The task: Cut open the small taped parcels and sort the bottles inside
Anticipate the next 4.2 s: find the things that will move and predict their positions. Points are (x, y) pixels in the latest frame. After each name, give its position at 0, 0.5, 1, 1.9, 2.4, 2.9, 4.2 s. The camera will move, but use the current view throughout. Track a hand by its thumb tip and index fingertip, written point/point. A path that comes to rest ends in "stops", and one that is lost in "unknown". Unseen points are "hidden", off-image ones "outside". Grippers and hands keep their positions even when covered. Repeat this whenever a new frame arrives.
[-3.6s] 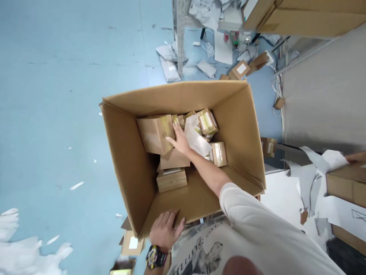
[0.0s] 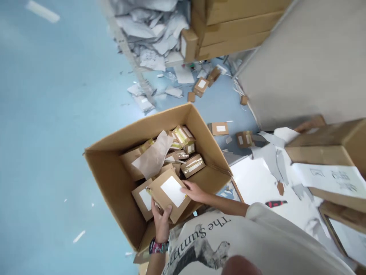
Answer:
small flat parcel with shiny tape: (169, 193) (179, 183) (247, 194) (295, 184) (292, 194) stops
small taped parcel with white label: (144, 200) (144, 200) (144, 200) (144, 200) (144, 200) (144, 200) (273, 174)
left hand: (168, 203)/(155, 195) (179, 195)/(165, 178) (252, 214)/(243, 185) (296, 195)/(296, 181) (247, 188)/(244, 180) (177, 186)/(170, 180) (279, 167)/(267, 155)
right hand: (179, 190)/(177, 183) (182, 218)/(193, 188) (232, 217)/(256, 203) (284, 199)/(297, 191) (283, 195)/(282, 186) (208, 187)/(203, 181) (267, 195)/(288, 176)

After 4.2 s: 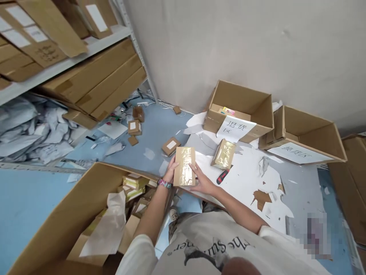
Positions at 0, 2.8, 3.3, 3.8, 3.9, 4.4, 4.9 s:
small taped parcel with white label: (185, 167) (214, 147) stops
larger parcel with yellow tape: hidden (99, 235) (113, 237) (94, 231) (98, 223) (159, 171) (198, 133)
left hand: (178, 161)/(179, 153) (99, 242)/(101, 249) (106, 243)/(116, 239) (101, 247)/(92, 242) (111, 246)/(98, 238) (157, 191)/(150, 175) (190, 141)/(188, 132)
right hand: (192, 185)/(194, 160) (131, 226)/(126, 226) (119, 236)/(119, 225) (111, 215)/(113, 217) (119, 207)/(117, 213) (171, 176)/(172, 173) (209, 148)/(208, 141)

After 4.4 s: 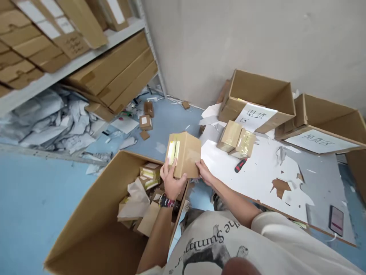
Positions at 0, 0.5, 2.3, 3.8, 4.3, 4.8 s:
small flat parcel with shiny tape: (244, 144) (244, 144) (270, 167) (267, 171) (274, 167) (271, 170)
larger parcel with yellow tape: (184, 155) (213, 123) stops
left hand: (184, 173)/(177, 158) (209, 129)/(207, 120) (266, 169)/(259, 163) (264, 165)/(258, 166) (268, 170)/(264, 162) (256, 164)/(253, 164)
right hand: (195, 161)/(194, 159) (229, 135)/(227, 129) (287, 177)/(283, 172) (321, 194)/(319, 195) (292, 172)/(283, 172) (292, 184)/(291, 173)

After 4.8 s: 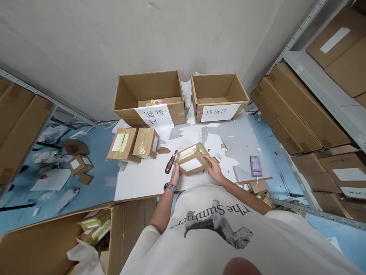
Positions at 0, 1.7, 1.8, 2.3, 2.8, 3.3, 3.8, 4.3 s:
small flat parcel with shiny tape: (193, 159) (195, 165) (194, 160) (189, 155) (192, 153) (186, 160) (183, 162) (183, 162)
red and black utility knife: (171, 163) (171, 163) (171, 160) (167, 166) (209, 149) (209, 151) (187, 155) (183, 156)
left hand: (177, 162)/(181, 161) (179, 166)/(180, 162) (176, 163)/(176, 160) (168, 165)/(171, 169) (194, 166)/(181, 152) (178, 167)/(176, 148) (176, 167)/(175, 149) (176, 167)/(175, 151)
right hand: (206, 165)/(203, 156) (205, 160)/(210, 160) (206, 155)/(208, 154) (200, 152)/(200, 144) (205, 149)/(206, 151) (207, 156)/(208, 150) (187, 160)/(182, 156) (186, 159)/(179, 156)

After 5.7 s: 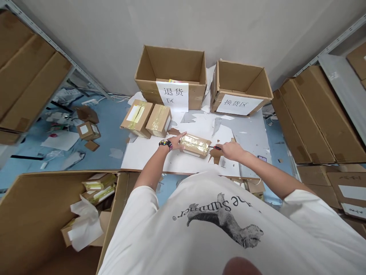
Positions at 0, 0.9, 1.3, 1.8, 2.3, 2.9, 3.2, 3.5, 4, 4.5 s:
red and black utility knife: (218, 147) (219, 150) (223, 154) (213, 157) (209, 156) (210, 155) (210, 154) (212, 151) (216, 150) (217, 156)
left hand: (184, 149)/(184, 133) (184, 148)/(184, 133) (197, 145)/(206, 140) (198, 144)/(204, 141) (200, 145)/(205, 142) (200, 147)/(204, 144) (200, 145)/(204, 144) (200, 144)/(203, 143) (200, 144)/(204, 142) (198, 155)/(200, 147)
right hand: (221, 151)/(215, 148) (225, 155)/(218, 149) (224, 159)/(221, 150) (215, 163)/(212, 155) (211, 163)/(210, 156) (212, 161)/(210, 154) (213, 161)/(210, 153) (214, 156)/(209, 149) (221, 157)/(216, 150) (222, 158)/(217, 154)

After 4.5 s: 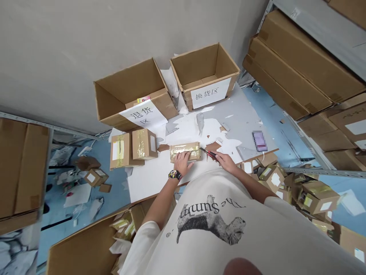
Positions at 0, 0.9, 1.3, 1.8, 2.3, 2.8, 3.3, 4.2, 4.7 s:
small flat parcel with shiny tape: (185, 152) (187, 153) (187, 154) (187, 153) (203, 150) (207, 151) stops
red and black utility knife: (211, 154) (213, 154) (212, 154) (214, 152) (204, 148) (180, 165) (186, 163) (189, 163) (188, 167)
left hand: (193, 161)/(192, 152) (196, 160)/(195, 153) (196, 160)/(197, 154) (193, 156)/(188, 145) (188, 158)/(188, 155) (184, 170)/(184, 166) (187, 166)/(187, 161) (187, 168)/(188, 164) (186, 169)/(188, 166)
right hand: (216, 155)/(211, 152) (216, 156)/(210, 152) (214, 155)/(210, 153) (217, 154)/(214, 150) (202, 157)/(203, 143) (203, 161)/(197, 153) (203, 161)/(199, 153) (204, 159)/(202, 159) (205, 160)/(204, 158)

